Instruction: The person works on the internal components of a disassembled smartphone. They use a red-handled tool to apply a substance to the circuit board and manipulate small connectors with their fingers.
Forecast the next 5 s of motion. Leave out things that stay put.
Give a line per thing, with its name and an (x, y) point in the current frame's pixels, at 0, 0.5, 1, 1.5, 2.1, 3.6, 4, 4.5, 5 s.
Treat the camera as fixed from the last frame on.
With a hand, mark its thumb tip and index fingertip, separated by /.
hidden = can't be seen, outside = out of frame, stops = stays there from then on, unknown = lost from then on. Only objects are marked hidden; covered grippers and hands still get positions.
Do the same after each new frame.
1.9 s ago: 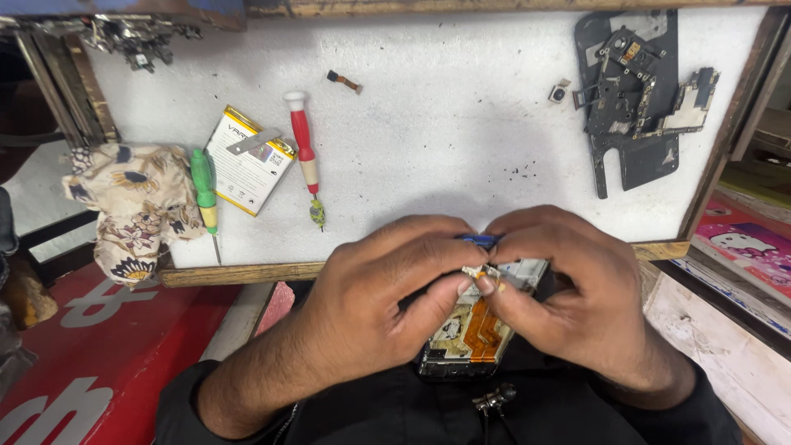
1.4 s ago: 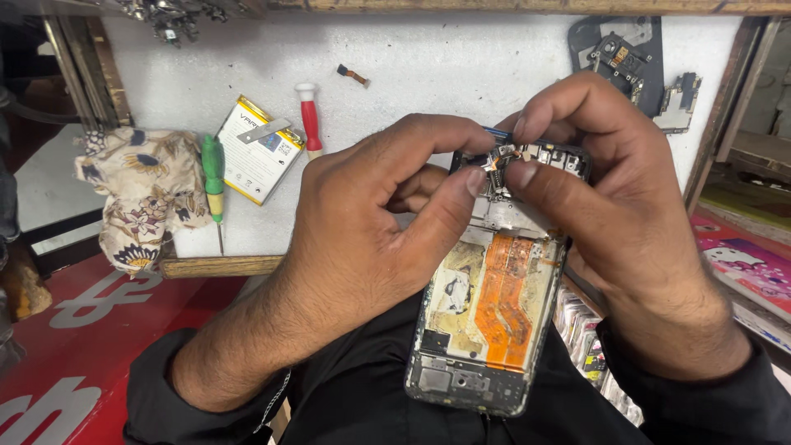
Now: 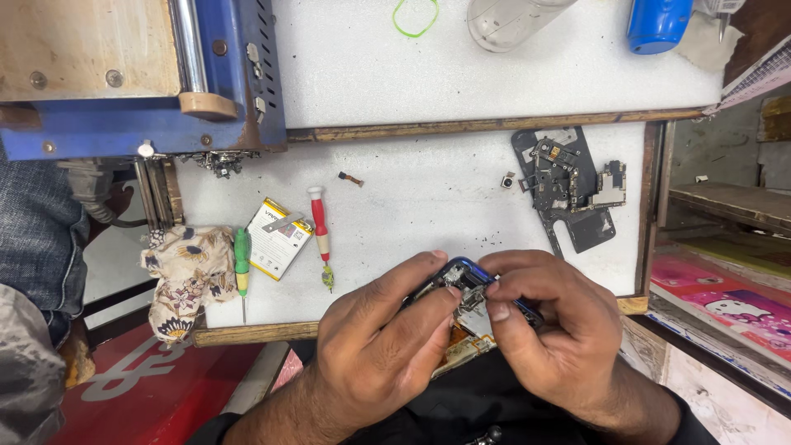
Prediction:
disassembled smartphone frame: (467, 316) (470, 310) (464, 321) (465, 320) (467, 312) (492, 330) (483, 327) (481, 303) (476, 317)
left hand: (449, 305)/(452, 284) (458, 310)/(454, 294) (461, 319)/(453, 308) (457, 319)/(449, 310) (457, 317)/(450, 308) (452, 275)/(449, 249) (454, 269)/(448, 246) (465, 276)/(455, 249) (458, 290)/(463, 257)
right hand: (495, 297)/(502, 288) (473, 309)/(496, 300) (471, 324)/(491, 317) (484, 322)/(492, 321) (471, 332)/(487, 321) (481, 259)/(468, 252) (478, 266)/(464, 252) (484, 251)/(488, 236) (488, 274)/(486, 261)

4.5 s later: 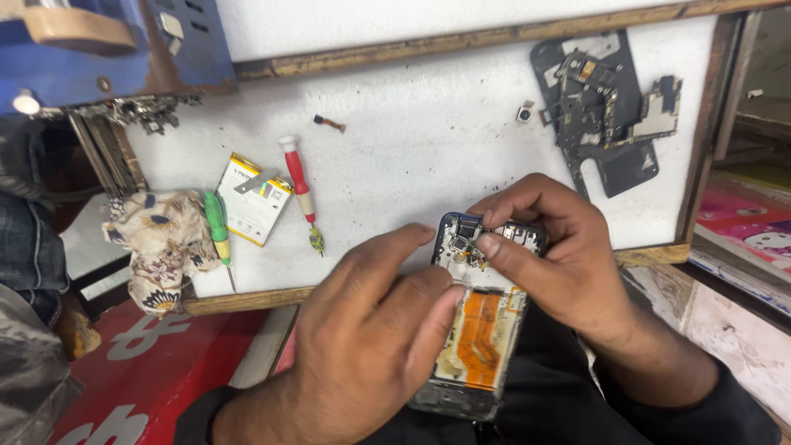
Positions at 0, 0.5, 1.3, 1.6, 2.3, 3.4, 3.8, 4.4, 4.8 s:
disassembled smartphone frame: (478, 318) (475, 328) (479, 335) (483, 341) (478, 327) (469, 323) (460, 333) (472, 330) (474, 326)
left hand: (457, 291)/(441, 261) (451, 299)/(456, 261) (447, 293)/(459, 279) (452, 307)/(465, 296) (456, 307)/(468, 296) (450, 315)/(454, 294) (447, 320)/(449, 302) (454, 298)/(445, 262) (451, 294)/(459, 249)
right hand: (486, 243)/(492, 224) (491, 269)/(489, 253) (477, 305)/(478, 268) (474, 315)/(484, 281) (476, 306)/(489, 291) (476, 296)/(493, 269) (471, 301)/(489, 273) (503, 287)/(486, 267) (492, 287)/(482, 263)

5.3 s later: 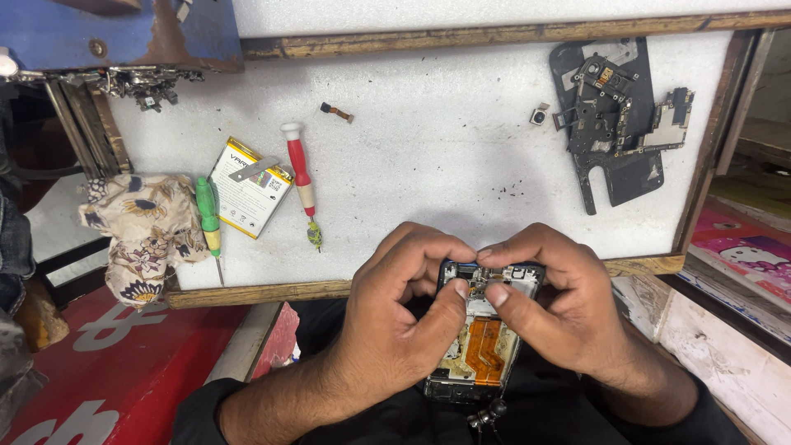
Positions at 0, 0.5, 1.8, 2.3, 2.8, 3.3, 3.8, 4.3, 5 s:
disassembled smartphone frame: (480, 334) (462, 328) (465, 367) (458, 365) (454, 369) (464, 415) (467, 387) (458, 337) (458, 333)
left hand: (460, 288)/(468, 257) (437, 284)/(447, 250) (450, 335)/(451, 296) (447, 334)/(445, 297) (439, 344)/(440, 309) (449, 397)/(445, 369) (447, 371)/(447, 342) (444, 300)/(446, 270) (444, 299)/(446, 267)
right hand: (500, 288)/(490, 265) (476, 279)/(472, 258) (488, 318)/(475, 299) (475, 323)/(473, 300) (484, 338)/(474, 314) (482, 401)/(474, 388) (477, 369)/(484, 348) (474, 311)/(469, 271) (473, 296)/(472, 270)

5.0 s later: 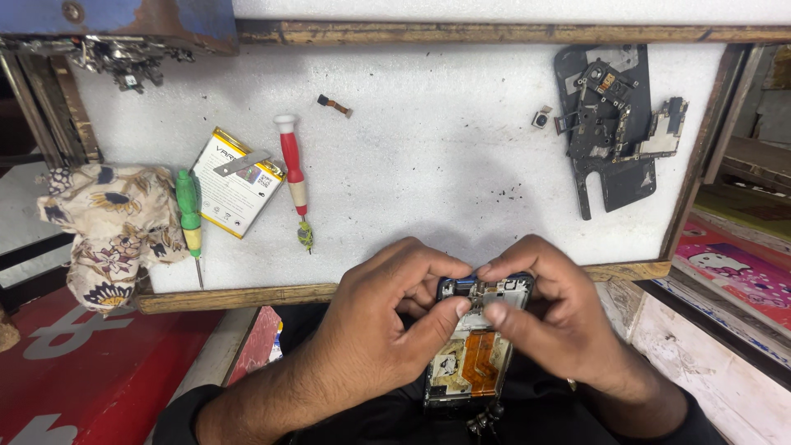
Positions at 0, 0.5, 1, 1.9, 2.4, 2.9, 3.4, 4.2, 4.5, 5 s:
disassembled smartphone frame: (475, 344) (472, 334) (474, 339) (485, 351) (483, 356) (482, 360) (483, 354) (474, 340) (468, 328) (462, 357)
left hand: (461, 307)/(463, 273) (452, 299)/(464, 257) (461, 310)/(469, 252) (469, 315)/(479, 275) (470, 329)/(480, 280) (465, 331)/(473, 276) (464, 332)/(477, 281) unknown
right hand: (487, 303)/(487, 276) (486, 289)/(487, 265) (484, 291)/(491, 267) (503, 312)/(500, 284) (504, 317)/(498, 287) (504, 312)/(496, 287) (503, 306)/(499, 284) (492, 305)/(504, 281) (481, 288)/(496, 268) (471, 318)/(486, 293)

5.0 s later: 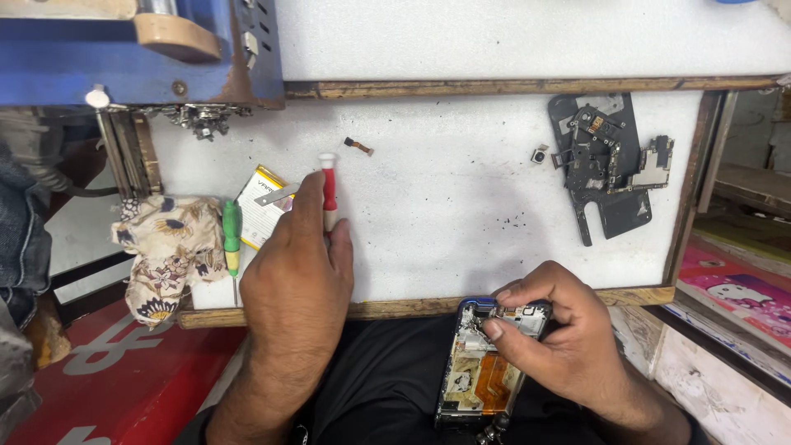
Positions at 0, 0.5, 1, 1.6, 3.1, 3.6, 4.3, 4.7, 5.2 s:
disassembled smartphone frame: (488, 365) (491, 365) (500, 372) (518, 372) (518, 362) (516, 365) (507, 365) stops
red-handled screwdriver: (329, 204) (263, 237) (417, 212) (475, 194) (469, 346) (450, 334) (432, 330) (423, 329) (422, 332)
left hand: (347, 232)/(312, 182) (287, 247)/(199, 216) (449, 224)/(416, 184) (510, 211)/(496, 150) (525, 342)/(531, 330) (500, 338)/(489, 303) (482, 336)/(449, 299) (474, 333)/(435, 299) (478, 334)/(441, 305)
right hand: (495, 329)/(509, 306) (501, 326)/(513, 304) (508, 332)/(520, 310) (527, 336)/(542, 316) (515, 331)/(525, 310) (513, 335)/(525, 314) (501, 338)/(514, 314) stops

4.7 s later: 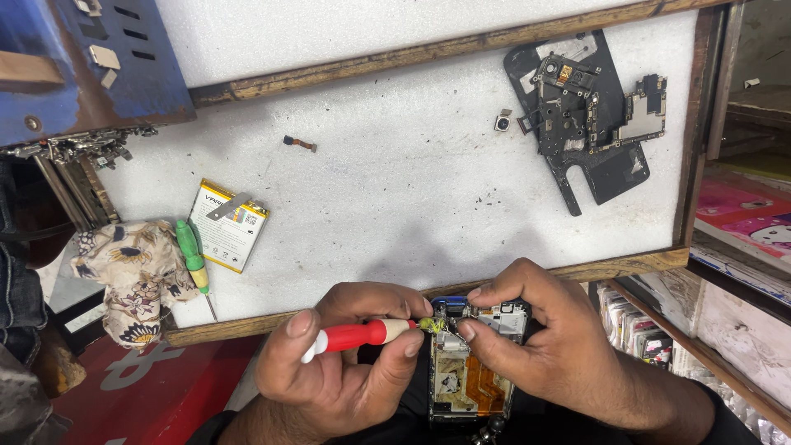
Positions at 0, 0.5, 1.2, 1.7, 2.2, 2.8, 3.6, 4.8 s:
red-handled screwdriver: (372, 333) (374, 337) (366, 337) (365, 344) (364, 348) (308, 243) (295, 225) (363, 329)
left hand: (413, 337)/(316, 318) (416, 339)/(323, 325) (406, 342)/(308, 324) (407, 351)/(311, 335) (410, 350)/(309, 342) (336, 250)/(295, 204) (331, 229)/(260, 190) (414, 344)/(292, 313)
right hand: (468, 332)/(480, 303) (471, 335)/(482, 306) (467, 340)/(483, 311) (461, 347)/(483, 317) (460, 347)/(482, 318) (472, 349)/(495, 319) (471, 342)/(492, 315) (470, 338)/(487, 306)

